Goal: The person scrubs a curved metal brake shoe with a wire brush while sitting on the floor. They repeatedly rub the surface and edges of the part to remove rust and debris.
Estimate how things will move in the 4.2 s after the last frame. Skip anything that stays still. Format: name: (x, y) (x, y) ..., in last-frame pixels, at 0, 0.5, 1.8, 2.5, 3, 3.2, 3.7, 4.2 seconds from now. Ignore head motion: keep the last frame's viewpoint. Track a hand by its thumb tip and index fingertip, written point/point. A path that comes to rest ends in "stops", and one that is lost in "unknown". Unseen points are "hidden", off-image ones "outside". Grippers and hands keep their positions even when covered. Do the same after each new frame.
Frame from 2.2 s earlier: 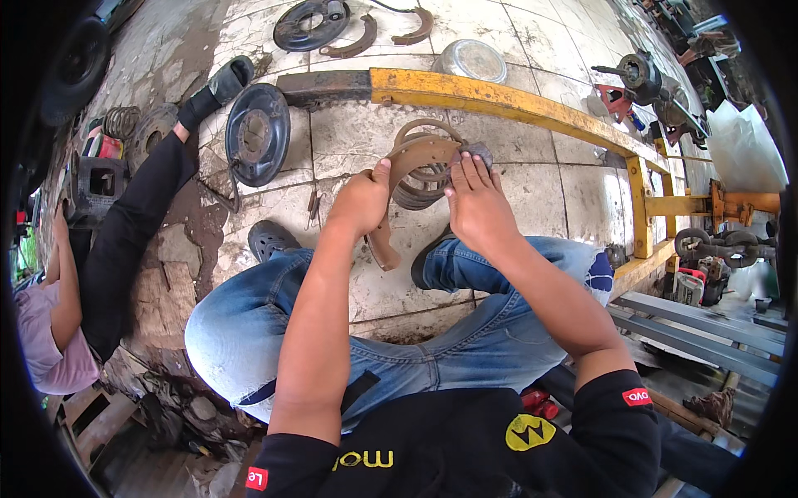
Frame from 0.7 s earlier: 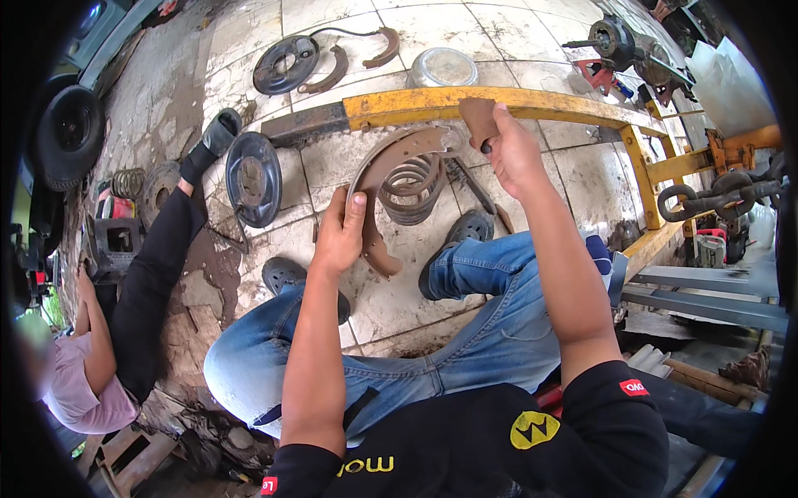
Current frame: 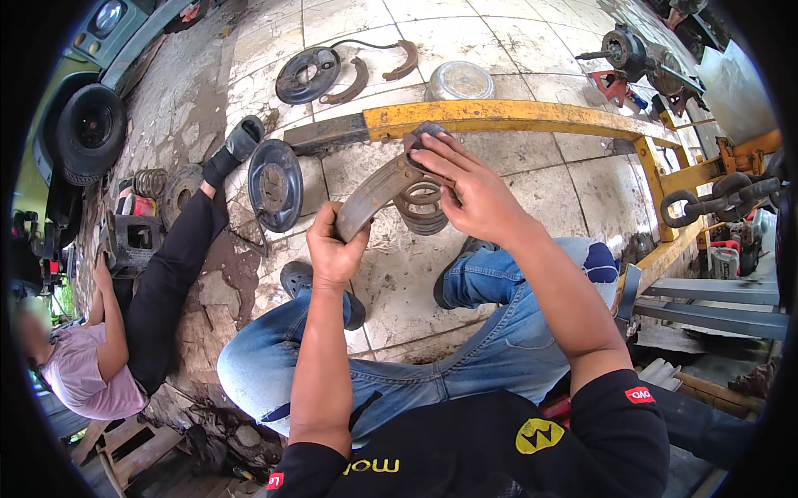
rusty curved brake shoe with ring end: (374, 193) (368, 195) (347, 186) (351, 186) (332, 191) (356, 197) (364, 208) (383, 205)
piece of sandpaper: (424, 137) (436, 141) (438, 115) (449, 153) (470, 108) (449, 89) (386, 143) (415, 110)
left hand: (365, 223)/(354, 215) (356, 226)/(343, 219) (343, 222)/(332, 215) (347, 226)/(337, 217) (338, 211)/(345, 209) (353, 212)/(368, 217) (356, 219)/(372, 230) (373, 221)/(386, 232)
right hand: (449, 185)/(418, 152) (446, 175)/(426, 131) (462, 160)/(443, 107) (457, 173)/(433, 133) (471, 143)/(464, 108) (469, 129)/(458, 82) (426, 180)/(380, 162) (454, 154)/(411, 125)

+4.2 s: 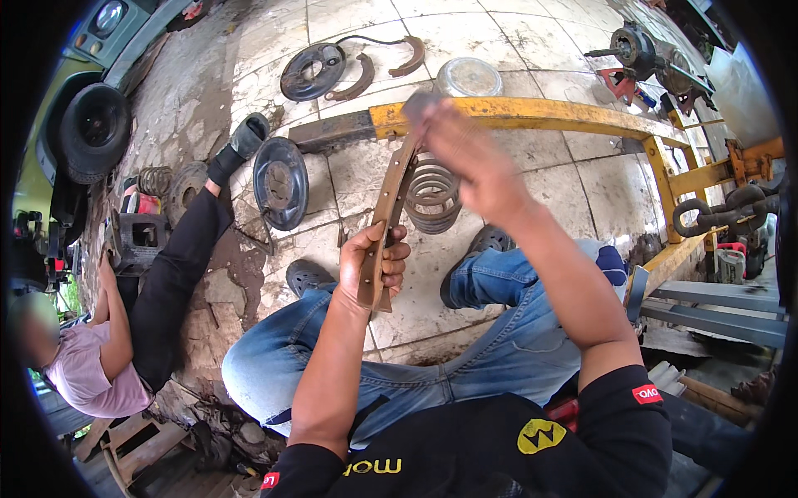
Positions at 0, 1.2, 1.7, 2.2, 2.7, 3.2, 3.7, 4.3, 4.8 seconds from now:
rusty curved brake shoe with ring end: (389, 205) (400, 221) (402, 221) (393, 217) (388, 217) (397, 217) (392, 216) (399, 214) (390, 202)
piece of sandpaper: (421, 110) (445, 99) (434, 111) (422, 129) (411, 149) (442, 108) (416, 147) (436, 116) (432, 114)
left hand: (379, 221)/(392, 233) (388, 230)/(406, 241) (388, 228)/(404, 242) (381, 229)/(399, 241) (379, 222)/(397, 235) (382, 232)/(400, 244) (381, 224)/(397, 236) (384, 228)/(402, 239) (379, 216)/(396, 228)
right hand: (462, 154)/(417, 126) (459, 153)/(423, 124) (456, 158)/(415, 142) (450, 168)/(404, 157) (449, 174)/(401, 174) (467, 161)/(419, 150) (455, 177)/(403, 174) (455, 163)/(409, 155) (447, 162)/(409, 154)

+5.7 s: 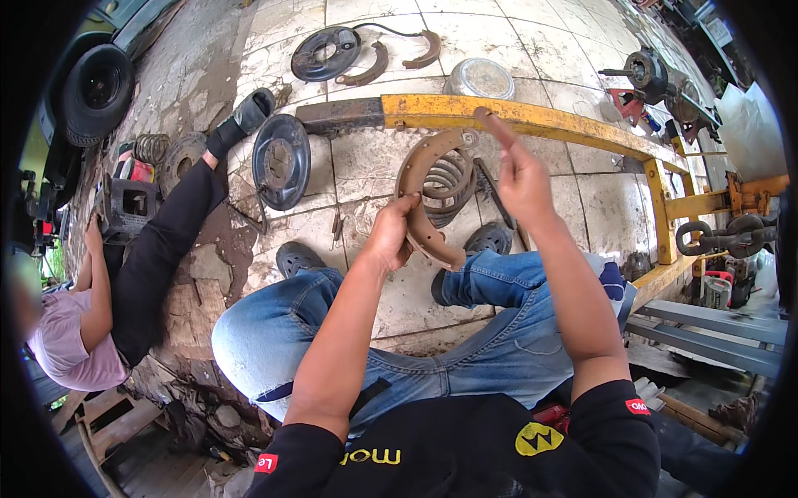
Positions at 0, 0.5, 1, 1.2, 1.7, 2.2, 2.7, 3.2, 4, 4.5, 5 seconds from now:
rusty curved brake shoe with ring end: (411, 181) (413, 190) (415, 198) (413, 200) (411, 196) (404, 188) (403, 185) (403, 181) (405, 169) (416, 182) (412, 183)
piece of sandpaper: (490, 123) (470, 147) (447, 157) (429, 174) (455, 151) (421, 189) (420, 189) (488, 118) (469, 120) (456, 152) (434, 153)
left hand: (416, 193)/(429, 200) (415, 200)/(416, 202) (394, 191)/(409, 205) (389, 187)/(407, 204) (390, 183)/(406, 205) (386, 183)/(403, 202) (387, 182)/(401, 201) (381, 177)/(405, 194) (415, 219)/(387, 183) (400, 168)/(383, 168) (395, 160)/(385, 174)
right hand: (502, 159)/(490, 119) (469, 176)/(460, 146) (437, 185)/(434, 155) (432, 197)/(427, 176) (442, 171)/(445, 146) (420, 223)/(413, 197) (419, 213)/(415, 189) (491, 129)/(487, 118) (469, 120)/(469, 123) (445, 166)/(442, 139) (424, 182)/(424, 152)

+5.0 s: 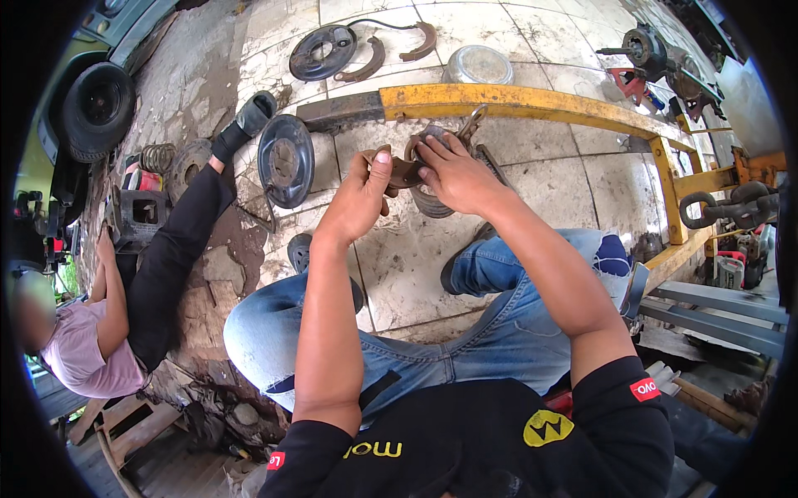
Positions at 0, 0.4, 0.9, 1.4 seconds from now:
piece of sandpaper: (431, 141) (449, 131) (431, 158) (431, 144)
right hand: (423, 171)/(421, 141) (429, 167)/(440, 134) (423, 204)/(431, 152) (441, 188)/(426, 143)

